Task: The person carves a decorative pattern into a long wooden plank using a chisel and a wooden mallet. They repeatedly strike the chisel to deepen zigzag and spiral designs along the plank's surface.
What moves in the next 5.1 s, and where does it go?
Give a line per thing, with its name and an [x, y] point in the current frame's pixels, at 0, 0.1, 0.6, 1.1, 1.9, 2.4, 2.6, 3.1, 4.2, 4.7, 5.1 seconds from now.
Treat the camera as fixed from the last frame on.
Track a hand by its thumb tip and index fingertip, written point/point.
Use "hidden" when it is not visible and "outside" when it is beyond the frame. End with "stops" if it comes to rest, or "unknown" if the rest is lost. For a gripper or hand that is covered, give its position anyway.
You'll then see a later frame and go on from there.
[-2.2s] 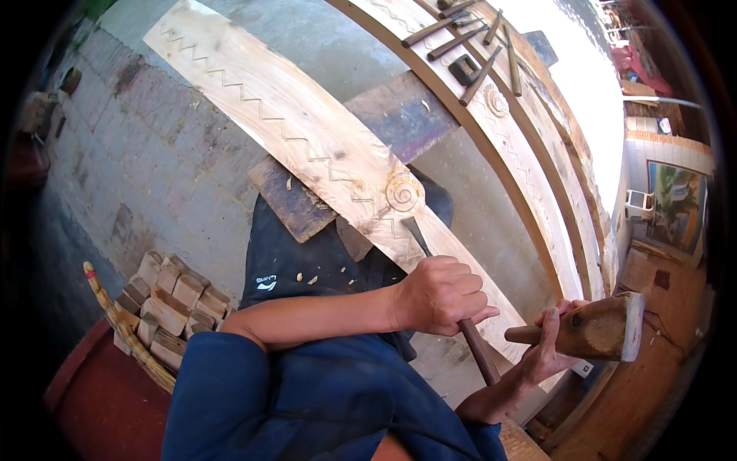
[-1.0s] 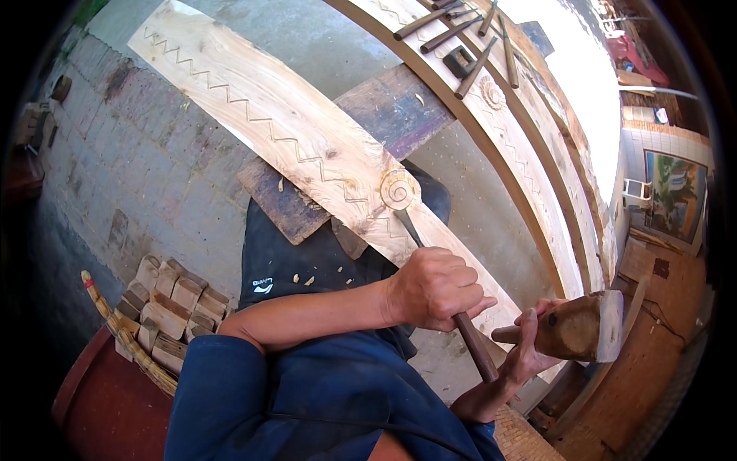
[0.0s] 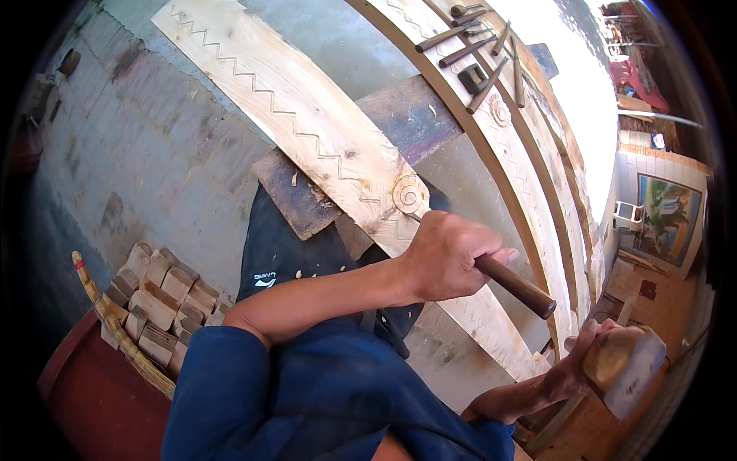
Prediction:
wooden mallet: [616, 364] [608, 392] [521, 291] [495, 277] [496, 289] [629, 338] [592, 275] [635, 334] [480, 265] [468, 258] [467, 260]
long plank with zigzag and spiral carving: [378, 188] [378, 188] [378, 188] [378, 188] [378, 188] [378, 188] [378, 188] [378, 188] [381, 212] [370, 208] [364, 220]
flared chisel with reddish-brown handle: [481, 263] [481, 261] [449, 297] [478, 288] [504, 257] [509, 238] [508, 238] [506, 240] [370, 146] [348, 135] [340, 157]
left hand: [513, 252]/[470, 257] [513, 252]/[471, 258] [485, 285]/[448, 287] [504, 289]/[480, 283] [527, 248]/[498, 252] [532, 231]/[502, 235] [531, 229]/[502, 234] [527, 230]/[501, 238] [386, 140]/[385, 137] [370, 129]/[361, 126] [365, 150]/[364, 138]
right hand: [597, 327]/[617, 326] [611, 355]/[624, 354] [501, 288]/[506, 283] [477, 277]/[474, 294] [488, 275]/[492, 275] [643, 331]/[651, 321] [593, 282]/[608, 276] [630, 306]/[638, 306] [467, 277]/[491, 264] [457, 270]/[477, 266] [454, 270]/[475, 270]

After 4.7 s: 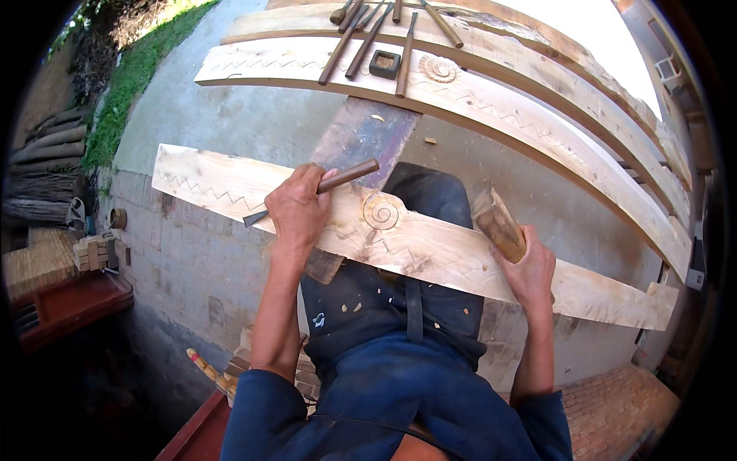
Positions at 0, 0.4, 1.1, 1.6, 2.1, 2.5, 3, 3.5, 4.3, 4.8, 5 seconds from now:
wooden mallet: [502, 230] [503, 233] [500, 242] [525, 230] [566, 233] [566, 236] [639, 244] [666, 210] [686, 247] [501, 235] [490, 246]
long plank with zigzag and spiral carving: [383, 230] [382, 243] [383, 246] [375, 238] stops
flared chisel with reddish-brown handle: [316, 190] [316, 211] [365, 151] [474, 247] [485, 253] [486, 244] [475, 220] [466, 219] [473, 247] [457, 244] [427, 167]
left hand: [329, 174]/[322, 176] [334, 193]/[326, 186] [367, 158]/[368, 141] [492, 251]/[473, 244] [516, 249]/[482, 257] [515, 237]/[482, 247] [506, 208]/[469, 227] [494, 206]/[454, 226] [505, 243]/[465, 257] [452, 252]/[477, 235] [427, 181]/[456, 168]
right hand: [494, 249]/[516, 235] [492, 250]/[517, 240] [490, 256]/[514, 241] [510, 249]/[528, 237] [541, 241]/[547, 241] [539, 250]/[546, 246] [598, 242]/[627, 216] [637, 215]/[663, 181] [631, 234]/[650, 221] [486, 254]/[519, 234] [470, 261]/[506, 236]

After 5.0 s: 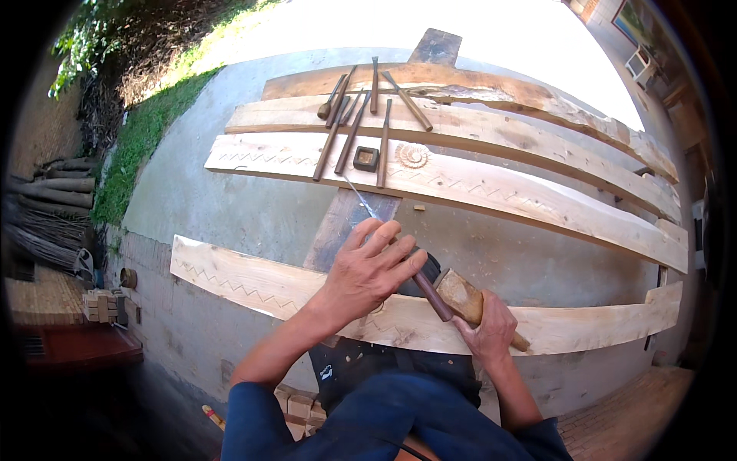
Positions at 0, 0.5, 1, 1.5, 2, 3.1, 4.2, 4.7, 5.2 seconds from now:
wooden mallet: [470, 303] [462, 306] [460, 306] [459, 303] [454, 300] [461, 303] [460, 307] stops
flared chisel with reddish-brown handle: [400, 254] [403, 159] [403, 157] stops
dark-handled narrow chisel: [352, 135] [352, 135] [352, 135] [347, 124] [335, 116] [270, 186] [321, 112] [354, 122] [347, 131]
left hand: [403, 263]/[423, 251] [403, 164]/[406, 162] [400, 159]/[405, 157] [335, 147]/[328, 146] [326, 131]/[319, 137] [249, 188]/[258, 170] [315, 125]/[315, 111] [336, 145]/[351, 135] [358, 117]/[363, 110]
right hand: [455, 318]/[483, 292] [450, 319]/[480, 293] [449, 319]/[480, 294] [444, 315]/[475, 292] [439, 312]/[470, 291] [448, 315]/[477, 294] [448, 320]/[480, 293] stops

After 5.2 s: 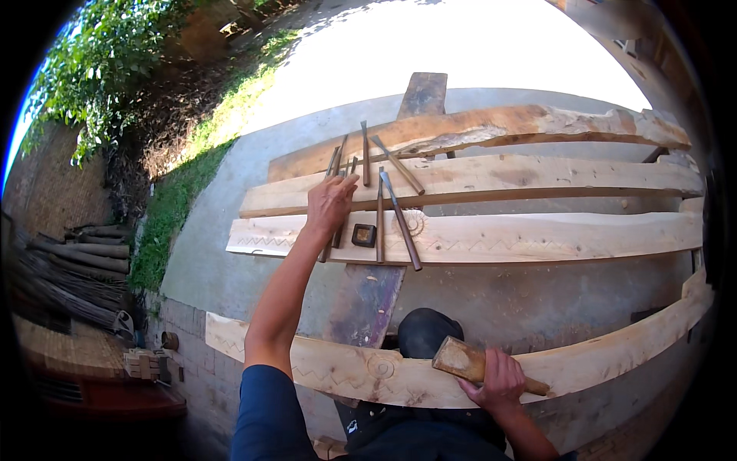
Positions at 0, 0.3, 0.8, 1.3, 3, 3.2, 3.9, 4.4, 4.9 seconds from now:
wooden mallet: [472, 364] [472, 364] [473, 362] [474, 359] [466, 356] [471, 357] [489, 344] [506, 346] [502, 360]
long chisel with brown handle: [327, 240] [327, 240] [319, 214] [301, 225] [364, 254] [311, 344] [262, 368] [489, 405] [467, 360]
short flat-tipped chisel: [365, 156] [367, 151] [366, 171] stops
left hand: [355, 191]/[358, 182] [375, 177]/[372, 179] [335, 212]/[331, 211] [315, 223]/[313, 228] [307, 198]/[309, 195] [267, 263]/[268, 250] [269, 361]/[291, 357] [486, 415]/[457, 416] [460, 354]/[436, 370]
right hand: [462, 377]/[490, 349] [462, 378]/[490, 350] [462, 375]/[490, 349] [463, 372]/[491, 347] [453, 368]/[482, 346] [456, 369]/[484, 347] [481, 362]/[503, 341] [490, 363]/[493, 366] [484, 363]/[486, 357]

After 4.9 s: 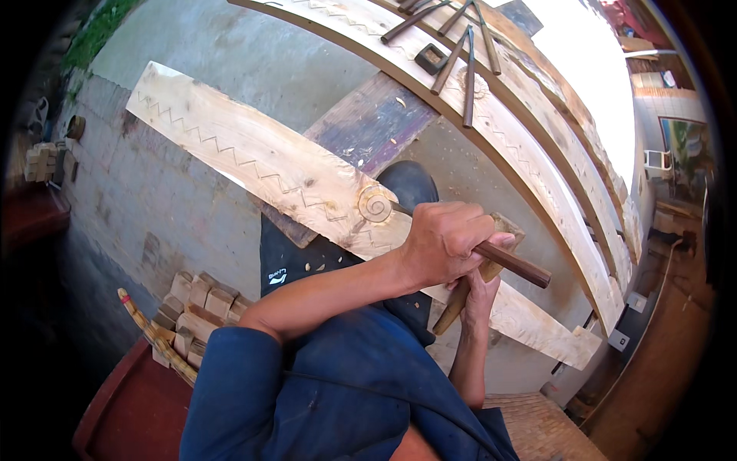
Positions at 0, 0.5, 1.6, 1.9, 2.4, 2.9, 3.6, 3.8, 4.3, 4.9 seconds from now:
wooden mallet: [484, 265] [482, 272] [668, 260] [585, 228] [573, 261] [595, 237] [543, 163] [627, 216] [484, 241] [473, 241]
long chisel with brown handle: [474, 245] [473, 233] [461, 204] [464, 214] [469, 208] [457, 192] [448, 184] [426, 181] [334, 133] [342, 129]
left hand: [505, 236]/[469, 240] [503, 222]/[468, 228] [484, 184]/[446, 204] [488, 191]/[450, 210] [497, 194]/[459, 207] [482, 171]/[447, 190] [467, 169]/[435, 187] [464, 181]/[418, 197] [367, 103]/[348, 161] [373, 102]/[357, 153]
right hand: [469, 258]/[465, 253] [469, 258]/[463, 260] [628, 242]/[646, 229] [574, 234]/[587, 220] [536, 259]/[551, 253] [549, 240]/[576, 228] [565, 203]/[586, 172] [564, 219]/[590, 199] [463, 243]/[465, 245] [455, 242]/[456, 247]

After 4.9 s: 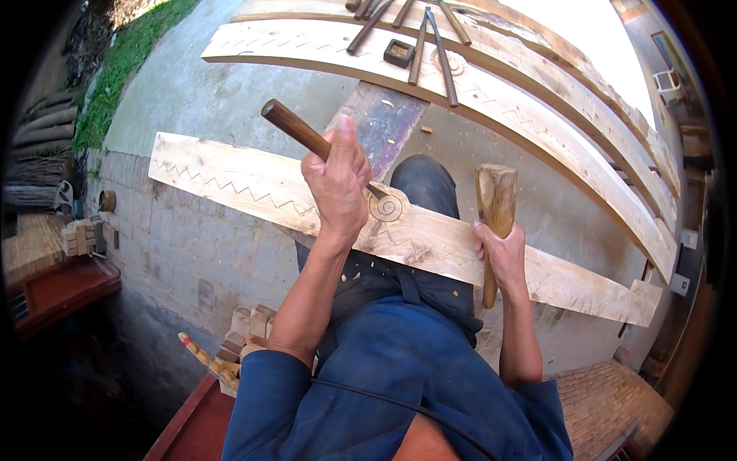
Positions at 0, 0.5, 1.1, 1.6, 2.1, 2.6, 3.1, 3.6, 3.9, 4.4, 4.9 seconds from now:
wooden mallet: [495, 217] [495, 216] [493, 217] [493, 216] [495, 141] [472, 133] [491, 141] [606, 66] [526, 132] [491, 223] [487, 221]
long chisel with brown handle: [322, 148] [322, 150] [329, 146] [319, 163] [368, 167] [380, 172] [394, 167] [409, 162] [397, 167] [299, 173] [311, 169]
left hand: [341, 115]/[344, 164] [341, 118]/[346, 159] [351, 114]/[355, 158] [336, 124]/[343, 170] [397, 143]/[380, 183] [418, 161]/[414, 164] [452, 154]/[408, 187] [449, 161]/[415, 190] [427, 147]/[422, 171] [302, 122]/[309, 176] [313, 120]/[318, 174]
right hand: [477, 222]/[480, 227] [477, 223]/[480, 227] [476, 222]/[480, 226] [476, 221]/[479, 227] [476, 180]/[504, 133] [494, 146]/[473, 64] [537, 139]/[555, 77] [570, 117]/[584, 61] [537, 151]/[550, 107] [470, 228]/[473, 227] [466, 228]/[474, 229]

